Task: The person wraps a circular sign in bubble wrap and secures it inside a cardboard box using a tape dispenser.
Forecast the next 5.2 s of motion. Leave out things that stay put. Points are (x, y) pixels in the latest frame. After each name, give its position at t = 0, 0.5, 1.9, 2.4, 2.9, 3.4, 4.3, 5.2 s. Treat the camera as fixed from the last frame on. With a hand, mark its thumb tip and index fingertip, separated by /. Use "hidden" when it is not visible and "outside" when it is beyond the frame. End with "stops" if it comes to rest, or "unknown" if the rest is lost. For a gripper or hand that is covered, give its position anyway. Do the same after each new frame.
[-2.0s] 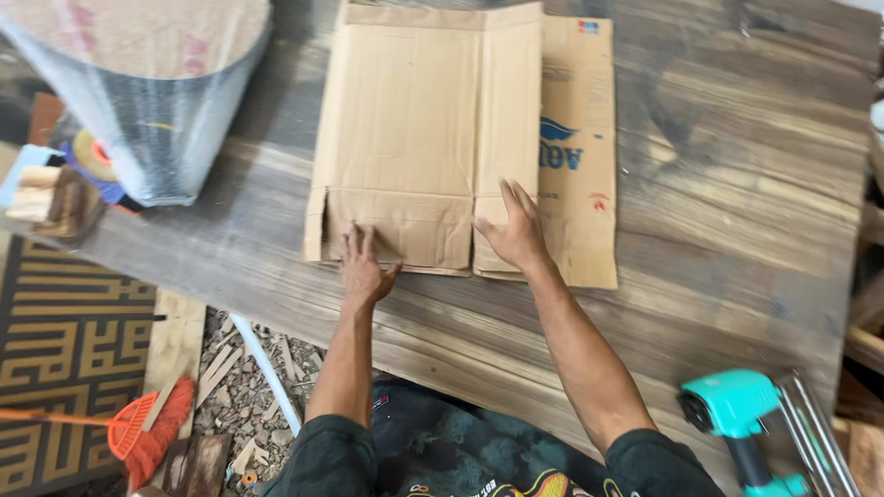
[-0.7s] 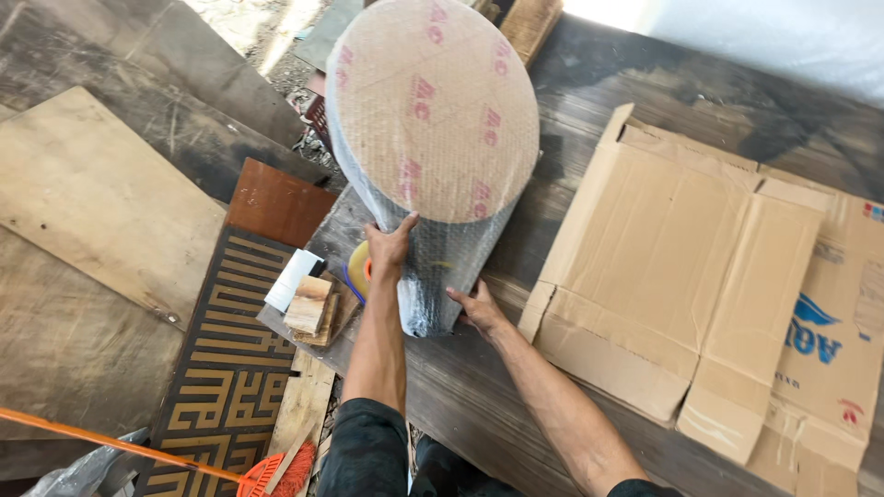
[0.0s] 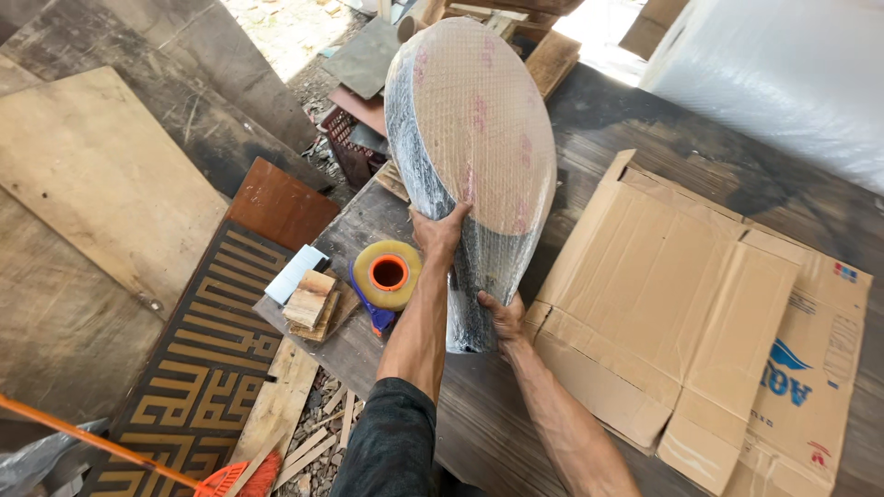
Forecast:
flattened cardboard box: (698, 331) (698, 331) (614, 291) (632, 297) (633, 307) (629, 305) (647, 308) (648, 316)
bubble-wrapped circular sign: (472, 168) (624, 198) (861, 424) (792, 416) (868, 404) (839, 392) (853, 396) (853, 396)
left hand: (469, 206)/(419, 206) (593, 261)/(542, 237) (727, 378)/(729, 358) (761, 395)/(765, 370) (751, 420)/(742, 382) (725, 420)/(692, 358) (521, 378)/(509, 325) (512, 376)/(503, 371)
right hand: (474, 287)/(490, 279) (599, 343)/(611, 325) outside (823, 384)/(799, 381) (790, 448)/(817, 372) (792, 422)/(781, 379) (602, 436)/(614, 370) (641, 416)/(644, 369)

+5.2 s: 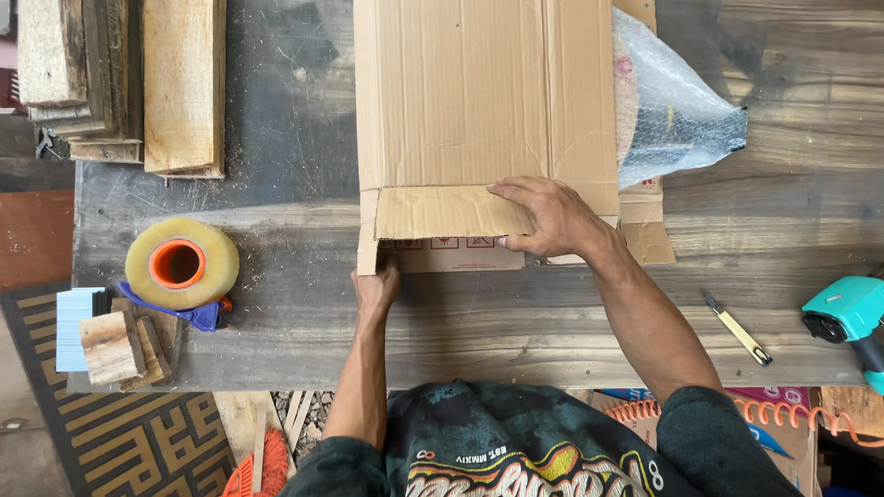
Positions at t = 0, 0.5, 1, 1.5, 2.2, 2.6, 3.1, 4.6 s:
flattened cardboard box: (495, 121) (493, 116) (501, 117) (506, 120) (527, 121) (538, 112) (554, 107) (558, 112)
left hand: (398, 263)/(389, 263) (435, 250)/(418, 237) (356, 254)/(363, 249) (396, 239)/(364, 214) (443, 228)/(391, 203) (458, 212)/(386, 182) (477, 209)/(402, 183) (467, 196)/(410, 182)
right hand: (504, 245)/(492, 194) (498, 255)/(483, 209) (461, 264)/(479, 210) (483, 250)/(479, 202) (527, 258)/(531, 204) (545, 251)/(548, 201) (549, 227)/(565, 197) (555, 228)/(576, 184)

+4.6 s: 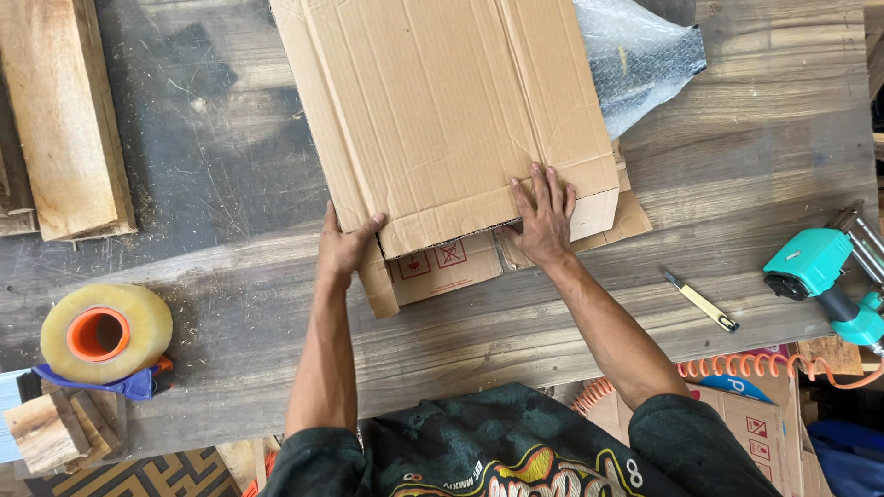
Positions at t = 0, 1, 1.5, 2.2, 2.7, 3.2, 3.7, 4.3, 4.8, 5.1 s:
flattened cardboard box: (453, 124) (453, 127) (446, 123) (453, 121) (461, 99) stops
blue and orange tape dispenser with tape roll: (104, 338) (104, 338) (104, 338) (104, 338) (104, 338) (104, 338) (104, 338) (124, 326) (97, 282) (184, 226)
left hand: (390, 217)/(335, 206) (387, 265)/(371, 276) (377, 245)/(348, 253) (367, 242)/(342, 246) (353, 221)/(321, 223) (353, 308)/(325, 309) (193, 378)/(155, 402) (170, 364)/(199, 349) (116, 368)/(133, 364) (196, 314)/(199, 318)
right hand: (499, 227)/(509, 181) (532, 201)/(509, 186) (483, 244)/(501, 191) (445, 244)/(438, 208) (428, 228)/(428, 191) (435, 236)/(426, 191) (256, 360)/(231, 316) (102, 392)/(113, 334) (91, 321)/(96, 288) (129, 247)/(158, 236)

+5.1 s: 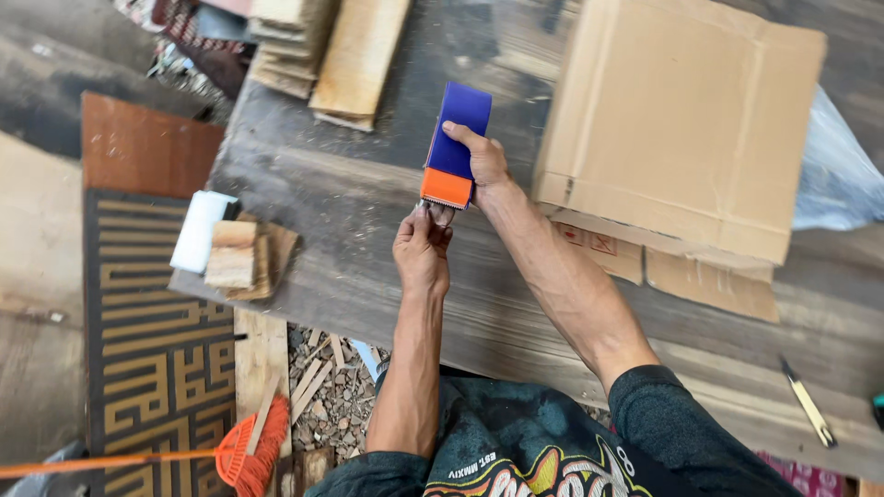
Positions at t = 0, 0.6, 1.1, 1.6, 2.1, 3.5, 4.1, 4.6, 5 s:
flattened cardboard box: (677, 138) (677, 138) (665, 141) (649, 133) (653, 129) (670, 134) (644, 178) stops
blue and orange tape dispenser with tape roll: (459, 135) (624, 160) (629, 162) (614, 130) (619, 112) (624, 134) (558, 187) (545, 191) (550, 191)
left hand: (423, 209)/(425, 213) (518, 268)/(513, 267) (547, 215)/(538, 216) (518, 220)/(510, 221) (524, 217)/(504, 219) (569, 210)/(523, 195) (571, 279)/(504, 255) (538, 270)/(507, 260) (540, 258)/(504, 244)
right hand: (440, 128)/(448, 132) (597, 187)/(629, 159) (605, 212)/(637, 170) (592, 176)/(625, 142) (594, 155)/(628, 124) (604, 183)/(635, 149) (550, 221)/(565, 189) (539, 228)/(555, 191) (544, 224)/(557, 193)

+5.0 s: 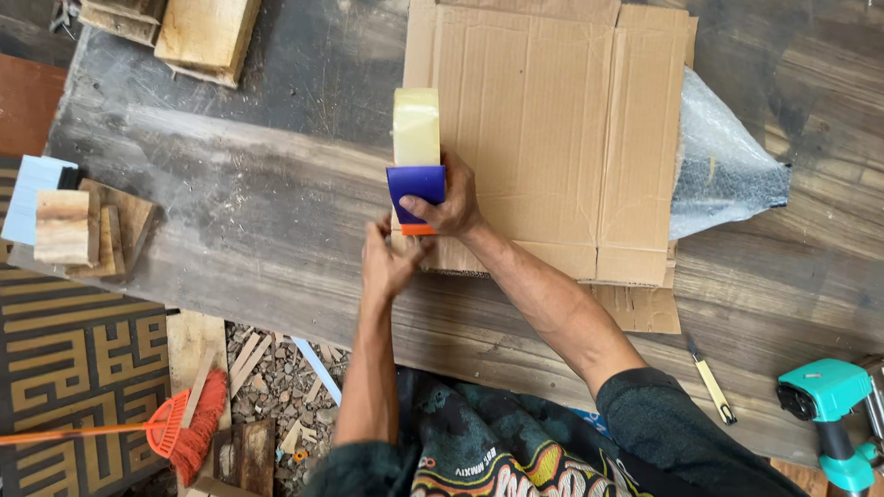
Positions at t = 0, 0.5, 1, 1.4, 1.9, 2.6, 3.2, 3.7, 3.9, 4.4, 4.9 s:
flattened cardboard box: (546, 149) (553, 161) (559, 171) (561, 168) (562, 166) (563, 157) (576, 178) stops
blue and orange tape dispenser with tape roll: (417, 163) (424, 199) (453, 225) (457, 211) (454, 137) (452, 112) (471, 168) (470, 163) (468, 165) (468, 165) (454, 157)
left hand: (423, 237)/(391, 221) (446, 271)/(411, 244) (474, 292)/(420, 234) (497, 294)/(427, 236) (492, 291)/(425, 235) (487, 202)/(415, 141) (431, 177)/(416, 134) (457, 95)/(416, 57) (449, 94)/(418, 104) (446, 90)/(434, 78) (451, 94)/(426, 101)
right hand: (401, 200)/(420, 165) (415, 224)/(429, 205) (439, 271)/(458, 240) (439, 247)/(459, 222) (425, 161)/(449, 150) (430, 141)/(454, 122) (465, 199)/(480, 194) (455, 208)/(477, 180) (456, 209)/(478, 180) (460, 208)/(478, 182) (446, 215)/(463, 172)

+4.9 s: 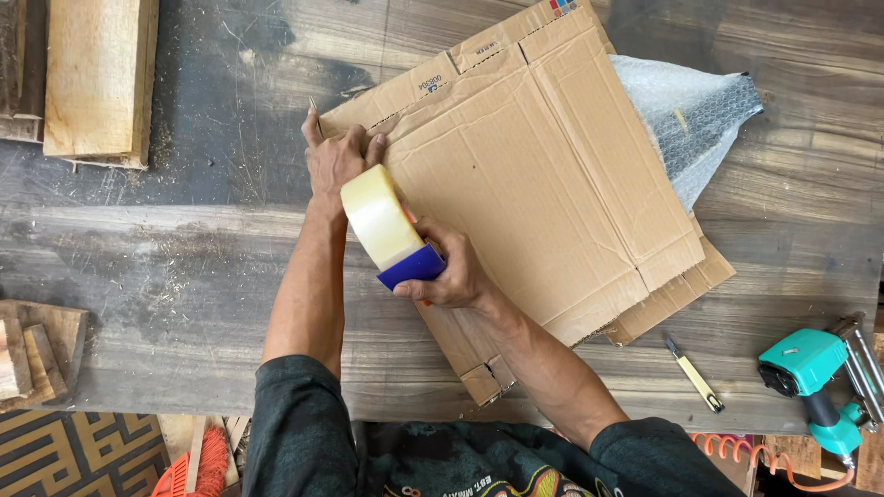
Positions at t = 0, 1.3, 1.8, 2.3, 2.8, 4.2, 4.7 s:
flattened cardboard box: (525, 204) (512, 197) (497, 189) (489, 185) (490, 182) (518, 209) (516, 215)
blue and orange tape dispenser with tape roll: (389, 232) (394, 200) (356, 165) (335, 122) (319, 102) (312, 112) (411, 132)
left hand: (384, 140)/(361, 148) (341, 152)/(350, 139) (325, 175)/(354, 143) (331, 184)/(313, 128) (397, 202)/(304, 115) (368, 212)/(370, 206) (379, 199)/(366, 186)
right hand: (391, 297)/(402, 243) (385, 265)/(410, 220) (347, 222)/(373, 175) (328, 178)/(358, 135) (315, 136)/(337, 113) (297, 197)/(333, 134) (376, 187)/(402, 133)

